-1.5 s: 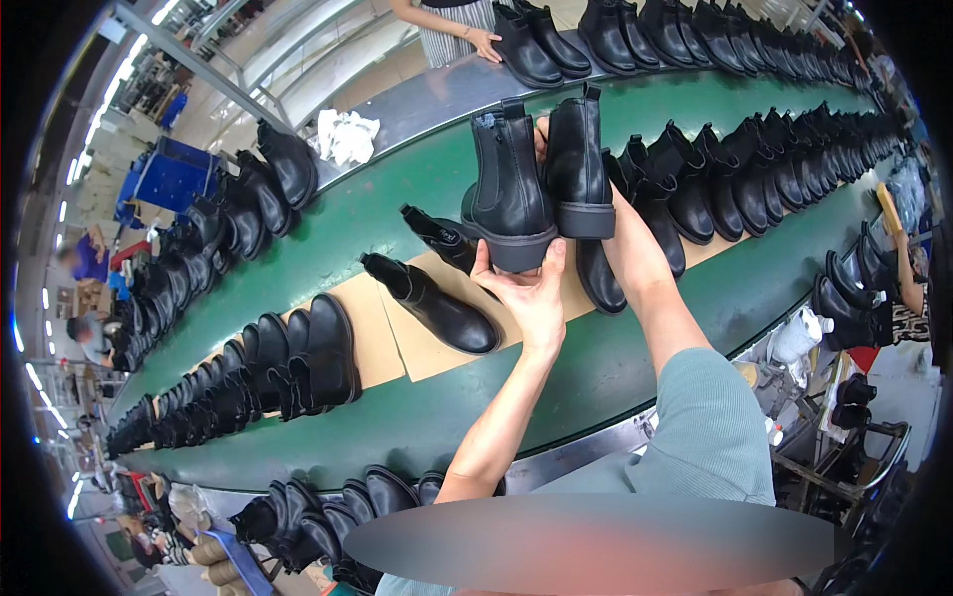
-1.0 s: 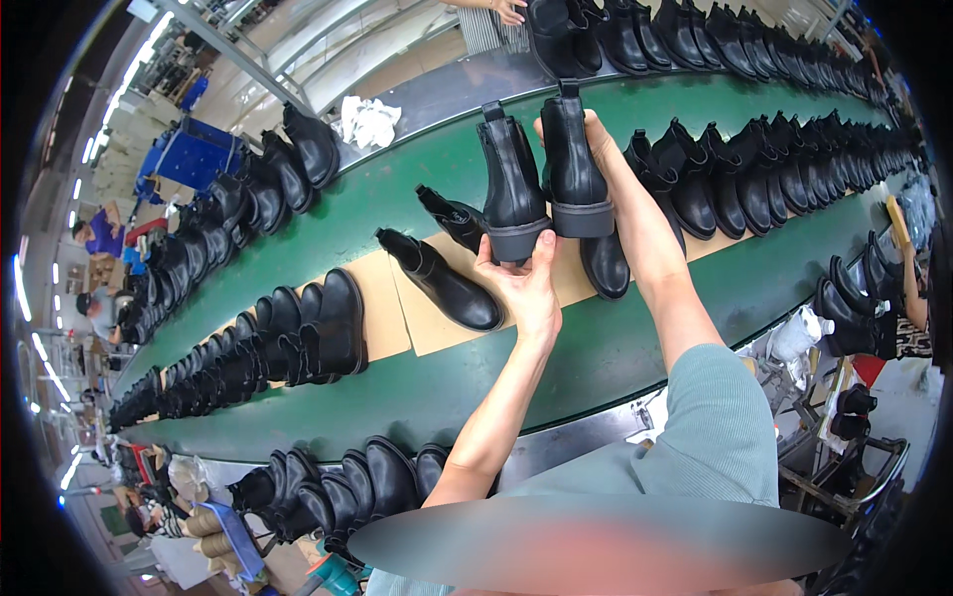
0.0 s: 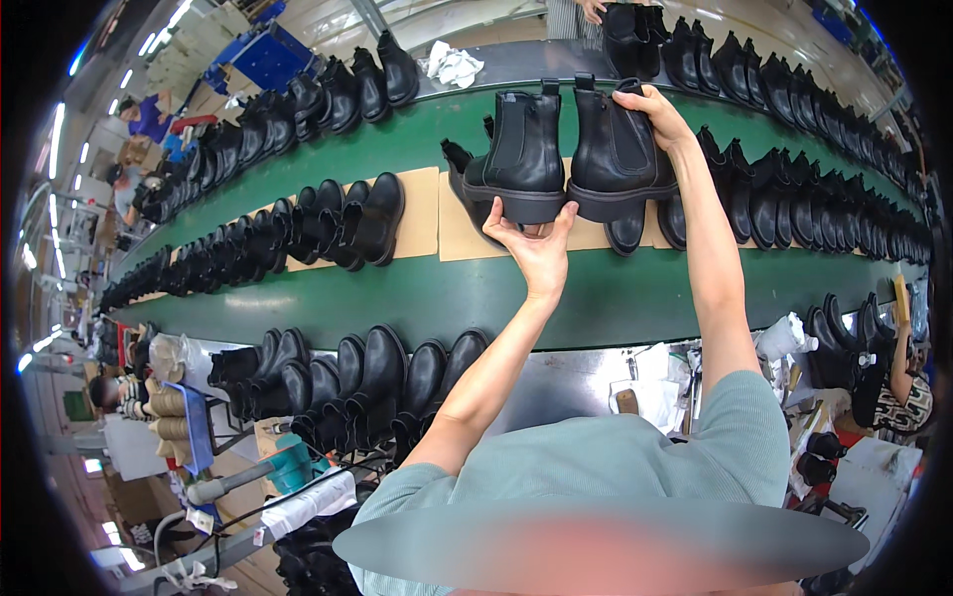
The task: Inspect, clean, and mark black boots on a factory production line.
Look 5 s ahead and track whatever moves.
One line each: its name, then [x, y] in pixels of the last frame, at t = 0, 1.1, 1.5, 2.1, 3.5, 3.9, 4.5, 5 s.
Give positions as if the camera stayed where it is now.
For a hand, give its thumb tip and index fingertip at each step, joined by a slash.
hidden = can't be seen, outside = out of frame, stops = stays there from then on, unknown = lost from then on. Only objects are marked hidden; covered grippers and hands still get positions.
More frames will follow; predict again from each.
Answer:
black ankle boot: [520, 158] [553, 216] [540, 279] [542, 349] [550, 342] stops
black ankle boot: [614, 152] [632, 222] [592, 300] [602, 345] stops
black ankle boot: hidden hidden outside outside [632, 39] [638, 58] [632, 47] [661, 37]
left hand: [570, 205]/[499, 196] [546, 273]/[519, 252] [543, 332]/[512, 300] [539, 420]/[518, 379] [633, 86]/[602, 49] [631, 105]/[612, 66] [622, 80]/[599, 39] [528, 103]/[501, 74]
right hand: [615, 98]/[608, 106] [640, 178]/[614, 175] [587, 263]/[579, 262] [589, 327]/[575, 307] [640, 16]/[636, 20] [658, 42]/[649, 39] [646, 22]/[642, 31] [675, 8]/[682, 16]

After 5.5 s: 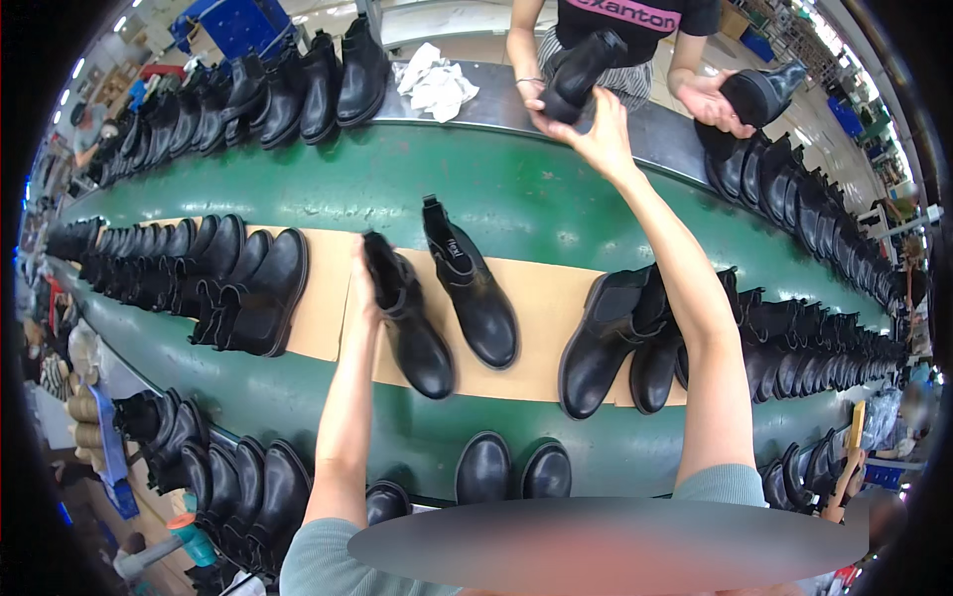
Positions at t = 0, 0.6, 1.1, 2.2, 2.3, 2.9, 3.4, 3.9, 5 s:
black ankle boot: [408, 320] [442, 333] [437, 333] [441, 329] [435, 330] [443, 324] [430, 319] [475, 318] [494, 360]
black ankle boot: [472, 288] [472, 288] [472, 288] [472, 288] [472, 288] [472, 288] [472, 288] [522, 330] [555, 384]
black ankle boot: [581, 74] [593, 91] [600, 135] [694, 104] [694, 104] [694, 104] [694, 104] hidden hidden
left hand: [357, 243]/[386, 241] [384, 257]/[412, 257] [381, 256]/[405, 255] [384, 248]/[408, 251] [385, 249]/[407, 248] [381, 253]/[403, 250] [379, 317]/[397, 319] [463, 335]/[443, 311] [437, 465]/[426, 436]
right hand: [561, 129]/[598, 95] [613, 59]/[621, 94] [634, 104]/[640, 140] [672, 137]/[691, 107] [679, 158]/[691, 116] [642, 43]/outside [472, 258]/[446, 187] [480, 305]/[496, 282] [590, 487]/[589, 474]

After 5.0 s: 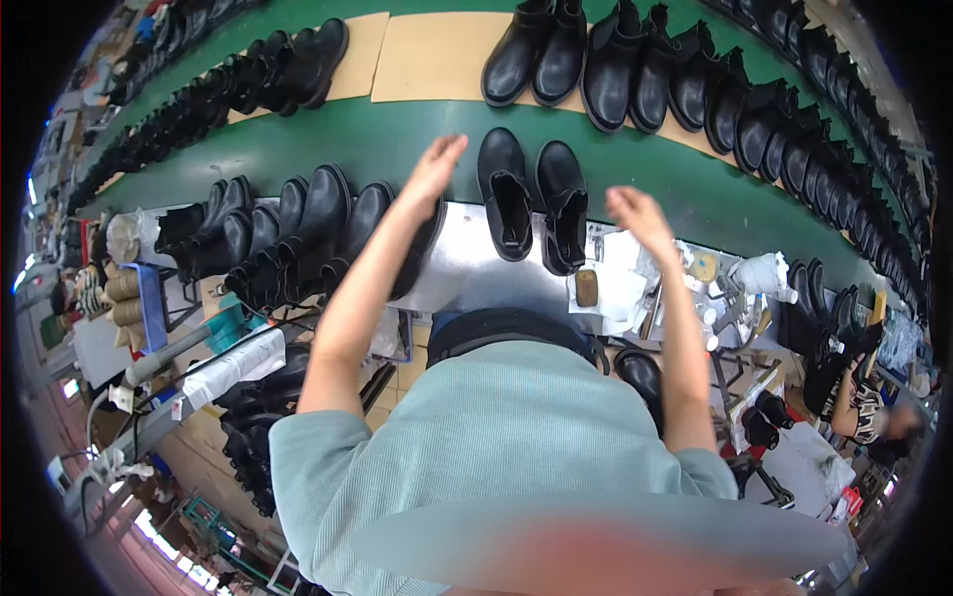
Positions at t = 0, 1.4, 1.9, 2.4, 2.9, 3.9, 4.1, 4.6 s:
black ankle boot: [505, 194] [502, 130] [501, 139] [477, 196] [480, 172] [489, 177] [495, 177] [486, 170]
black ankle boot: [563, 206] [556, 143] [560, 146] [530, 203] [532, 180] [541, 180] [544, 182] [533, 174]
silver marking pen: hidden hidden hidden hidden [652, 278] [632, 200] [782, 190] hidden
left hand: [465, 138]/[456, 140] [466, 152]/[489, 164] [465, 163]/[490, 164] [446, 224]/[511, 208] [451, 196]/[515, 187] [462, 202]/[520, 189] [466, 202]/[521, 192] [461, 195]/[521, 183]
right hand: [610, 190]/[610, 192] [590, 175]/[582, 172] [593, 181]/[576, 178] [582, 259]/[581, 253] [630, 294]/[632, 287] [625, 206]/[635, 207] [763, 178]/[765, 176] unknown

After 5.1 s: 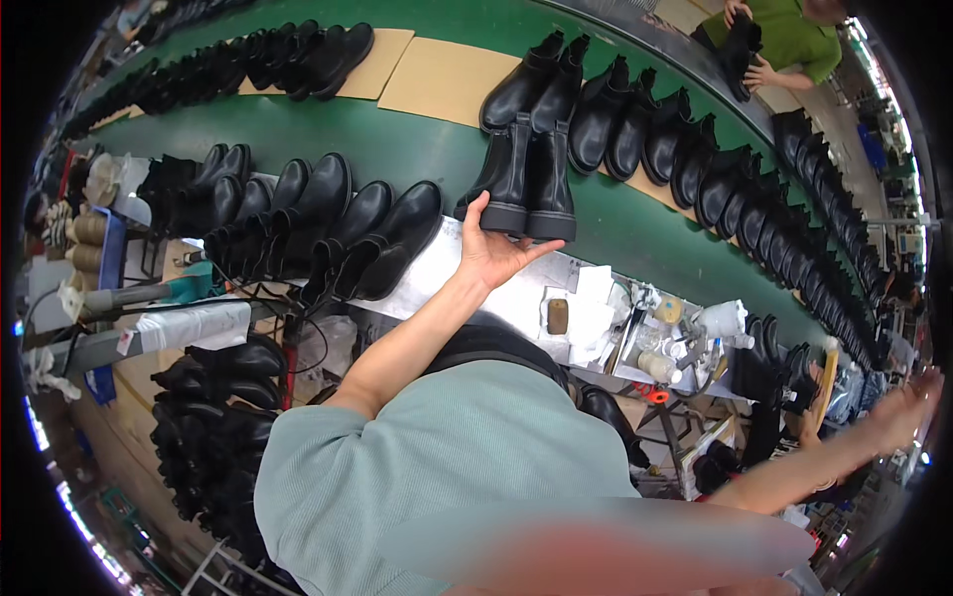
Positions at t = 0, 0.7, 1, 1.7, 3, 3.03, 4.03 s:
black ankle boot: [549, 185] [536, 186] [538, 186] [540, 184] [541, 187] [542, 187] [529, 167]
silver marking pen: hidden [612, 209] [620, 213] [596, 209] [612, 214] [614, 215] [569, 205]
right hand: [919, 370]/[921, 347] [569, 215]/[574, 210] [581, 213]/[583, 214] [557, 214]/[565, 210] [579, 209]/[581, 209] [583, 211]/[584, 211] [525, 206]/[527, 203]

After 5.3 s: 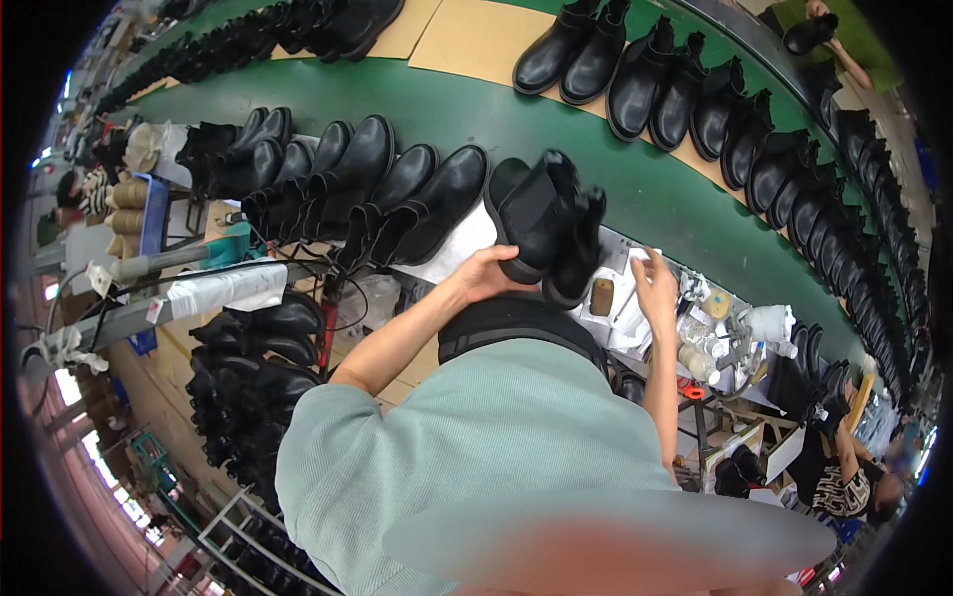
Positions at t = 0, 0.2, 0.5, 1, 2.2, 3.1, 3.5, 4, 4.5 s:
black ankle boot: [532, 216] [530, 212] [534, 207] [550, 125] [517, 222] [522, 208] stops
left hand: [508, 237]/[537, 232] [507, 224]/[517, 213] [517, 228]/[511, 197] [512, 189]/[491, 129] [479, 269]/[493, 233] outside outside outside [567, 68]/[592, 48]
right hand: [632, 261]/[639, 255] [588, 228]/[591, 229] [594, 246]/[593, 244] [594, 282]/[613, 273] [613, 165]/[586, 164] outside outside outside [812, 207]/[819, 198]

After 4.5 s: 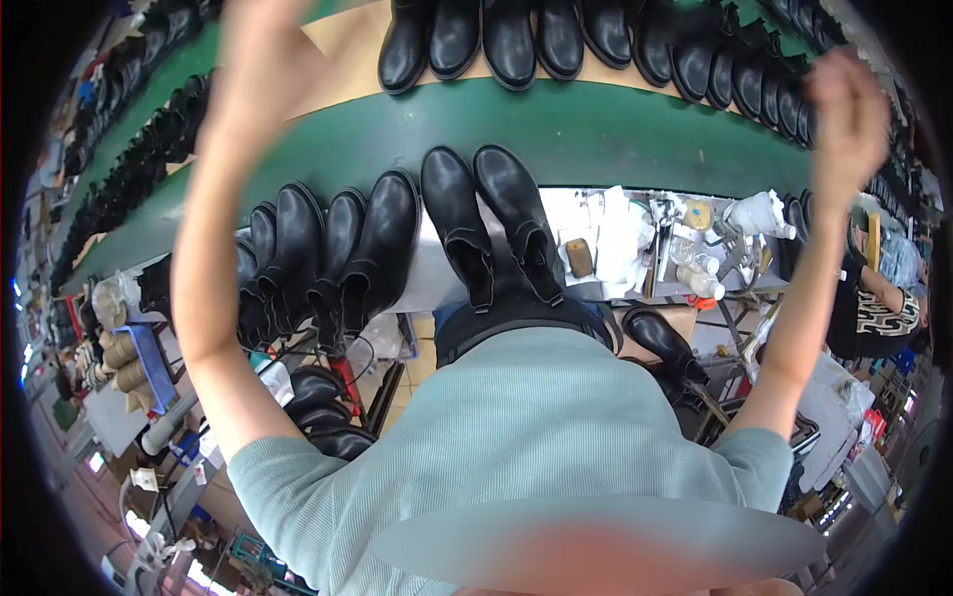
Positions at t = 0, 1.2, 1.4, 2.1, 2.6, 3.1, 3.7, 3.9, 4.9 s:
black ankle boot: [457, 223] [417, 237] [418, 222] [445, 208] [455, 217] [450, 202] [443, 203] [440, 203] [453, 203]
brown rubber cleaning block: [579, 258] [598, 243] [611, 234] [475, 210] [428, 208] [490, 198] [427, 198] [463, 188] [485, 180]
left hand: [416, 79]/[433, 40] [365, 242]/[378, 233] [355, 216]/[375, 208] [378, 193]/[408, 195] [397, 186]/[426, 188] [385, 185]/[422, 187] [380, 195]/[410, 190] [372, 199]/[411, 186] [388, 196]/[433, 181]
right hand: [771, 102]/[775, 87] [589, 240]/[604, 231] [605, 224]/[608, 207] [488, 203]/[479, 186] [460, 201]/[449, 188] [493, 189]/[489, 174] [455, 197]/[448, 185] [473, 190]/[464, 178] [490, 188]/[482, 176]

